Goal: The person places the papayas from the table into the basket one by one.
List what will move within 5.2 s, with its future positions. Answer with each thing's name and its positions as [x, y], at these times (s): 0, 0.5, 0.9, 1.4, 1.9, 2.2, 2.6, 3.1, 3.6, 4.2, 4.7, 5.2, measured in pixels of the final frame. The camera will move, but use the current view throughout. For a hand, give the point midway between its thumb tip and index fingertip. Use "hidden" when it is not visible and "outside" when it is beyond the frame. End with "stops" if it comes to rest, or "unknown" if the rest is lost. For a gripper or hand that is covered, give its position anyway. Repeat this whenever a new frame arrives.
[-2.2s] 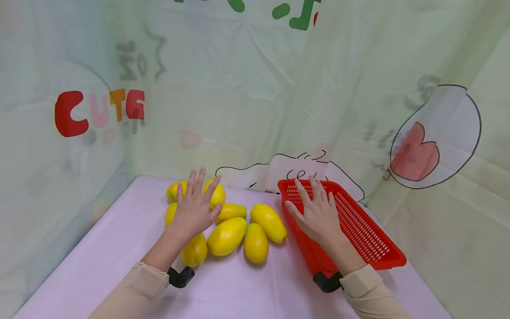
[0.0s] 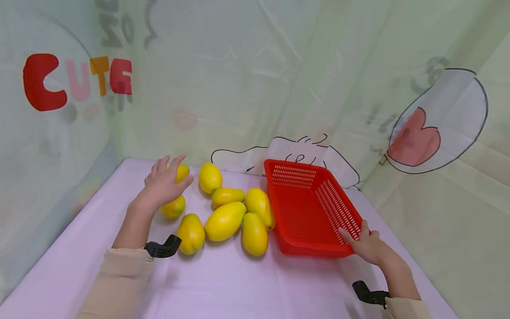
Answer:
yellow papaya: [227, 197] [227, 197] [227, 197] [227, 197] [227, 197] [227, 197] [231, 197] [231, 196] [225, 190] [229, 179] [236, 172] [247, 168]

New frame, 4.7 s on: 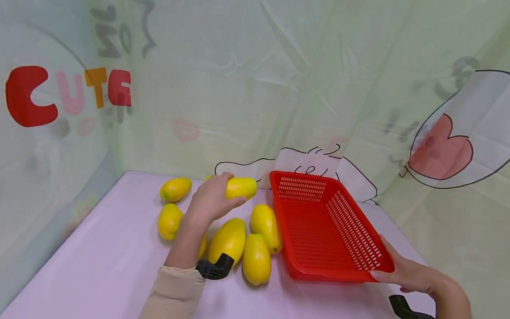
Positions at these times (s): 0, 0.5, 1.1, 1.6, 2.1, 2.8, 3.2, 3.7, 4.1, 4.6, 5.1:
yellow papaya: [237, 189] [249, 185] [281, 192] [333, 234] [335, 226] [330, 245] [328, 251] [317, 246] [316, 244] [318, 251] [321, 252]
left hand: [250, 187] [262, 184] [295, 188] [343, 231] [344, 227] [345, 245] [344, 250] [341, 261] [340, 259] [335, 227] [278, 206]

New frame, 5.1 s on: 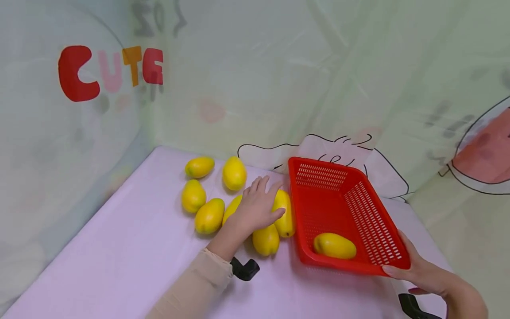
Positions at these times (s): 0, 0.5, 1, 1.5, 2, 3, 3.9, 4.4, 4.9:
yellow papaya: [265, 238] [265, 238] [265, 238] [265, 238] [277, 247] [284, 249] [298, 250] [304, 213] [317, 227]
left hand: [295, 195] [293, 205] [296, 212] [299, 239] [287, 244] [297, 240] [303, 217] [305, 189] [319, 204]

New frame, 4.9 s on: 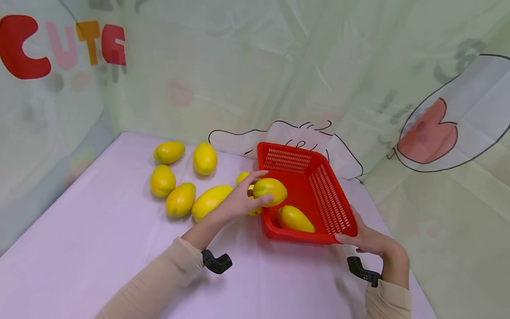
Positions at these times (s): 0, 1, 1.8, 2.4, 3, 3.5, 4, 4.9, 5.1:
yellow papaya: [269, 192] [285, 210] [289, 216] [287, 216] [286, 217] [286, 220] [279, 210] [282, 219] [282, 219]
left hand: [283, 184] [304, 207] [305, 217] [305, 218] [305, 219] [304, 222] [306, 227] [285, 166] [240, 141]

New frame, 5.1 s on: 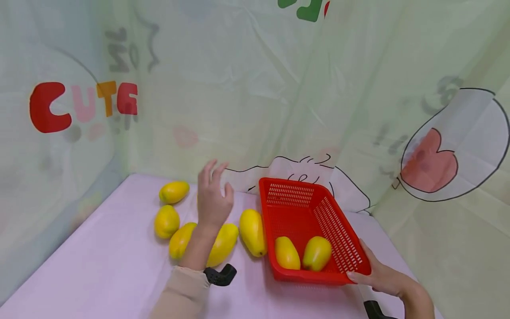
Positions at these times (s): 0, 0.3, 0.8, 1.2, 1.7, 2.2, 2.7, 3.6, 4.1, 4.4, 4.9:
yellow papaya: [167, 222] [167, 222] [167, 222] [167, 222] [167, 222] [168, 215] [162, 187] [173, 155] [194, 149] [209, 146] [253, 169]
left hand: [239, 174] [198, 176] [203, 195] [191, 207] [189, 213] [182, 213] [170, 188] [170, 156] [196, 156] [221, 161] [279, 183]

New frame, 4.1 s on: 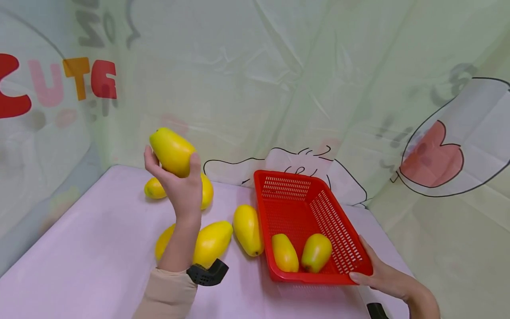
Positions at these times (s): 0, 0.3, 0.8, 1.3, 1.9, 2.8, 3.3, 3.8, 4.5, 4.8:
yellow papaya: [174, 152] [198, 155] [260, 177] [296, 206] [297, 221] [299, 230] [300, 233] [306, 243] [318, 255] [313, 258]
left hand: [184, 149] [214, 156] [280, 182] [312, 213] [314, 222] [316, 228] [319, 226] [324, 226] [336, 245] [334, 256]

